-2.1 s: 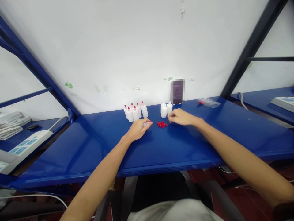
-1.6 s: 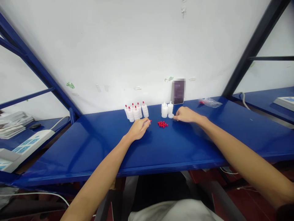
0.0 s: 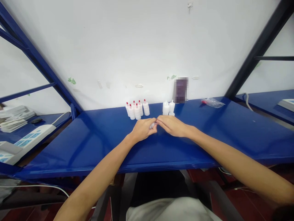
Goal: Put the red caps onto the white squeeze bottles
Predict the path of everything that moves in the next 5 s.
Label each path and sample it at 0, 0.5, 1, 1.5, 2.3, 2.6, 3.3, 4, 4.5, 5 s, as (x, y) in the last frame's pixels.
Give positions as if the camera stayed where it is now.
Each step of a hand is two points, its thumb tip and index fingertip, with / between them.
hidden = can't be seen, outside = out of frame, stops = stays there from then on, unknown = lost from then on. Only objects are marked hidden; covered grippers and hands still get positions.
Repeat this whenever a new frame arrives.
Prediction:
white squeeze bottle: (151, 126) (152, 125) (151, 124) (143, 121) (149, 125) (152, 122) (144, 123) (149, 126) stops
small red cap: hidden hidden hidden hidden (169, 117) (162, 117) (149, 118) (155, 122) (155, 124) hidden
left hand: (155, 126)/(155, 126) (157, 123)/(157, 124) (156, 121)/(155, 126) (146, 120)/(148, 120) (154, 123)/(155, 124) (156, 121)/(157, 121) (147, 120)/(149, 123) (152, 122)/(153, 128) (154, 125)/(154, 131) (149, 122)/(151, 126)
right hand: (157, 123)/(161, 127) (158, 120)/(162, 126) (159, 122)/(161, 126) (167, 113)/(173, 119) (167, 122)/(167, 123) (162, 117)/(164, 118) (178, 107)/(177, 107) (158, 122)/(157, 122) (155, 128)/(158, 131) (171, 122)/(176, 123)

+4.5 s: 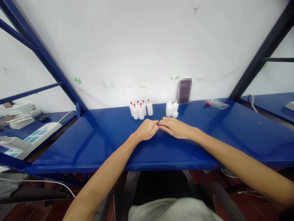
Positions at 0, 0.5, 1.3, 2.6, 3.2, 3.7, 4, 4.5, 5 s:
white squeeze bottle: (151, 125) (150, 125) (155, 125) hidden (146, 121) (149, 124) (150, 124) (150, 125) hidden
left hand: (158, 125)/(157, 131) (153, 121)/(154, 126) (159, 122)/(162, 123) (157, 125)/(157, 131) (149, 116)/(150, 126) (152, 118)/(151, 128) (153, 119)/(152, 128) (155, 120)/(154, 127) (156, 120)/(158, 123)
right hand: (159, 128)/(162, 131) (174, 122)/(179, 123) (161, 127)/(162, 127) (158, 128)/(161, 128) (168, 116)/(173, 121) (176, 124)/(175, 124) (176, 124)/(174, 125) (173, 121)/(171, 121) (172, 112)/(173, 115)

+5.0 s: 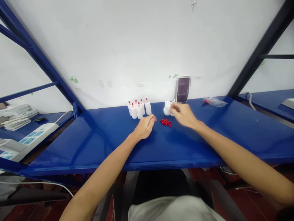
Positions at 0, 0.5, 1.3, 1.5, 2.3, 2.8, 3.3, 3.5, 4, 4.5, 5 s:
white squeeze bottle: hidden hidden hidden hidden (149, 120) (155, 122) (142, 117) (138, 110) (139, 111) (147, 118) (148, 119)
small red cap: hidden hidden hidden hidden (171, 123) (160, 119) hidden hidden hidden (148, 110) (148, 110)
left hand: (154, 120)/(157, 122) (154, 120)/(155, 125) (157, 119)/(156, 125) (159, 120)/(159, 127) (153, 120)/(154, 120) (162, 127)/(159, 120) (149, 116)/(149, 112) (143, 112)/(140, 103) (144, 111)/(139, 106) (150, 115)/(146, 113) (150, 116)/(148, 114)
right hand: (170, 110)/(171, 114) (175, 105)/(177, 109) (159, 127)/(164, 130) (159, 121)/(159, 124) (172, 122)/(176, 125) (160, 121)/(160, 122) (179, 101)/(179, 102) (177, 103)/(177, 103) (178, 108)/(179, 111) (178, 123)/(177, 123) (175, 125)/(172, 126)

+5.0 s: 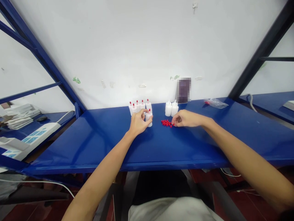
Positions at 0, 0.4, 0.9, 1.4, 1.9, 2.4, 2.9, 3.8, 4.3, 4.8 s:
pile of small red caps: (167, 123) (167, 123) (167, 123) (165, 122) (160, 124) stops
left hand: (152, 117)/(149, 114) (153, 117)/(150, 115) (151, 117)/(151, 113) (150, 117)/(150, 114) (150, 117)/(150, 114) (149, 111)/(149, 115) stops
right hand: (176, 126)/(173, 126) (175, 128)/(172, 124) (170, 127)/(167, 120) (169, 127)/(166, 121) (163, 128)/(160, 123) (164, 118)/(161, 118) (163, 120)/(159, 122) (163, 116)/(156, 117) (161, 117)/(156, 123) (160, 117)/(155, 118)

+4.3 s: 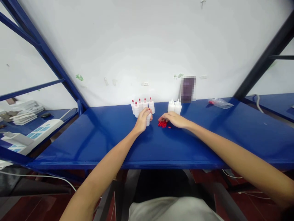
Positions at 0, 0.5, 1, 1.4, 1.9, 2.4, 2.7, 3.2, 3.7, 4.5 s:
small red cap: (149, 109) (148, 109) (148, 109) (149, 110) (151, 111) (153, 115) (154, 115) (157, 116) (159, 117) hidden
left hand: (150, 110)/(151, 114) (151, 110)/(151, 114) (147, 109)/(150, 113) (149, 112)/(152, 115) (149, 113)/(152, 117) (150, 115)/(151, 121) (151, 115)/(151, 122) (154, 116)/(153, 121) (158, 117)/(154, 121) (149, 113)/(149, 114)
right hand: (163, 116)/(158, 122) (163, 116)/(158, 117) (163, 120)/(160, 121) (171, 129)/(171, 128) (168, 121)/(170, 125) (164, 121)/(167, 126) (162, 119)/(166, 125) (169, 112)/(170, 118) (160, 118)/(163, 121) (170, 120)/(175, 122)

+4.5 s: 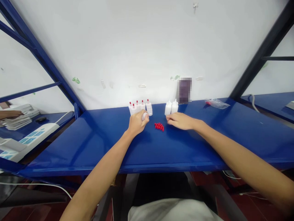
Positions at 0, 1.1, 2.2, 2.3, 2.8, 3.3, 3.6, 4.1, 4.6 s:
white squeeze bottle: (144, 117) (147, 120) (143, 120) (144, 119) (151, 124) (149, 120) (146, 119) (148, 120) (146, 121)
left hand: (147, 115)/(147, 116) (151, 117)/(150, 120) (146, 115)/(147, 122) (145, 116)/(147, 122) (155, 121)/(155, 125) (150, 120)/(153, 118) (148, 117)/(151, 118) (151, 118)/(154, 120) (150, 116)/(150, 124)
right hand: (168, 121)/(173, 124) (166, 128)/(169, 129) (168, 113)/(171, 119) (168, 112)/(171, 119) (157, 119)/(164, 123) (163, 114)/(168, 120) (167, 124)/(167, 124) (166, 123)/(164, 123) (168, 110)/(169, 113)

